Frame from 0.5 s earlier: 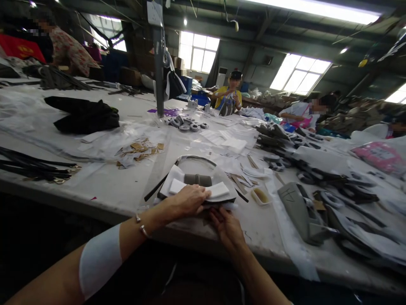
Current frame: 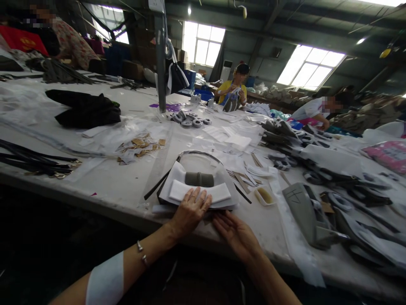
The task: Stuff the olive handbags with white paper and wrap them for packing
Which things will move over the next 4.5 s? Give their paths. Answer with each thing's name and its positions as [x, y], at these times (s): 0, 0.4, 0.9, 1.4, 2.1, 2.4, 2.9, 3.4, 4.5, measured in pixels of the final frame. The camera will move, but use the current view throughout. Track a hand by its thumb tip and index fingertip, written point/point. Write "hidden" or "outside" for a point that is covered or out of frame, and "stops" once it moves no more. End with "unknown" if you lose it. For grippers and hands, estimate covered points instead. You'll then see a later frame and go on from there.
folded white foam pad: [200, 194] [196, 191] [194, 193] [189, 192] [191, 191] [188, 188] stops
translucent white wrapping strip: [296, 237] [296, 237] [296, 237] [296, 237] [296, 237] [296, 237] [292, 229] [291, 227] [291, 215]
left hand: [205, 206]/[211, 196] [201, 203]/[210, 192] [204, 207]/[209, 198] [200, 208]/[207, 201] [197, 201]/[207, 195] [196, 195]/[205, 189] [198, 199]/[207, 193] stops
right hand: [222, 211]/[222, 211] [224, 200]/[218, 199] [217, 197]/[212, 199] [205, 196]/[199, 195] [230, 181]/[228, 182] [284, 192]/[283, 196] [289, 220]/[286, 225] [291, 221]/[288, 222] [295, 204]/[292, 207]

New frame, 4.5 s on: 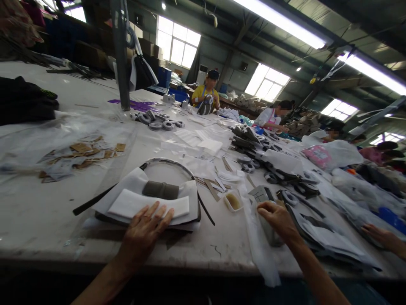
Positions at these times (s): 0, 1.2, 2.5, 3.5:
translucent white wrapping strip: [256, 222] [179, 199] [177, 209] [180, 190]
left hand: [158, 221]/[174, 211] [170, 225]/[181, 214] [170, 227]/[183, 216] [153, 231]/[169, 221]
right hand: [259, 210]/[256, 212] [180, 205]/[176, 196] [175, 247]/[184, 260] [189, 167]/[185, 169]

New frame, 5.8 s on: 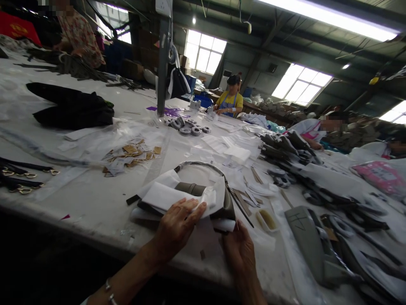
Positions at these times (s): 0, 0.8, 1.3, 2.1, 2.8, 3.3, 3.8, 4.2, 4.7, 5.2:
olive handbag in translucent white wrap: [187, 197] [195, 203] stops
folded white foam pad: [178, 202] [191, 211] stops
translucent white wrapping strip: [211, 203] [210, 248] [209, 264] [212, 263] [213, 266] [219, 219] [219, 219] [217, 221] [218, 208] [216, 209]
left hand: [189, 215]/[205, 206] [208, 233]/[219, 223] [209, 233]/[219, 223] [214, 237]/[218, 228] [211, 236]/[215, 234] [212, 236]/[211, 234] [218, 235]/[212, 233] [214, 228]/[212, 232] [210, 221]/[215, 224] [223, 239]/[221, 223]
right hand: [239, 219]/[234, 219] [211, 276]/[199, 287] outside [218, 235]/[214, 233] [232, 286]/[226, 272] unknown

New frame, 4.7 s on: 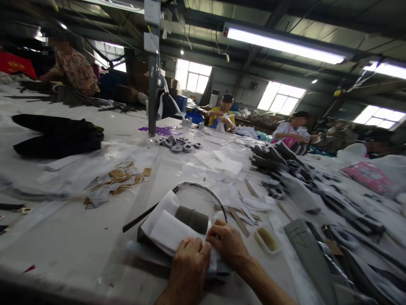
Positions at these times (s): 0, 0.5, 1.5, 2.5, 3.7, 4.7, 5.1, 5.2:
left hand: [204, 251]/[209, 254] [219, 273]/[216, 252] [219, 271]/[217, 250] [224, 279]/[218, 251] [225, 278]/[217, 249] [217, 269]/[217, 251] stops

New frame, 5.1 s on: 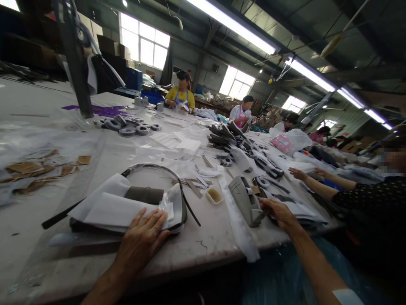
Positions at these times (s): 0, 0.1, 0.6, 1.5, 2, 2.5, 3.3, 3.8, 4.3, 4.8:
folded white foam pad: [128, 213] [128, 213] [128, 213] [128, 213] [128, 213] [128, 213] [131, 223] [135, 223] [137, 219] [140, 217]
left hand: [168, 228]/[169, 215] [167, 228]/[169, 215] [168, 228]/[169, 216] [175, 233]/[169, 215] [174, 232]/[170, 215] [174, 234]/[170, 215] [110, 216]/[112, 218] [99, 236]/[112, 226] [102, 250]/[117, 234] [101, 254]/[115, 237]
right hand: [262, 199]/[262, 202] [268, 202]/[268, 204] [253, 223]/[254, 229] [166, 211]/[169, 204] [170, 184]/[170, 177] [163, 199]/[160, 196] [131, 235]/[120, 217] [122, 241]/[115, 226] [126, 244]/[115, 227] [125, 239]/[113, 228]

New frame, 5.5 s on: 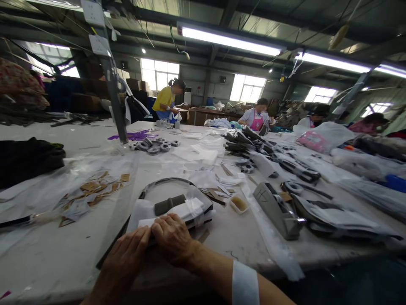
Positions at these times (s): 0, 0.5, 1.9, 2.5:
translucent white wrapping strip: [270, 230] [268, 231] [244, 223] [177, 251]
left hand: [138, 247]/[151, 231] [143, 253]/[154, 232] [143, 250]/[154, 236] [146, 249]/[152, 238]
right hand: [154, 233]/[154, 233] [256, 218]/[254, 221] [242, 251]/[244, 254] [127, 227]/[125, 224]

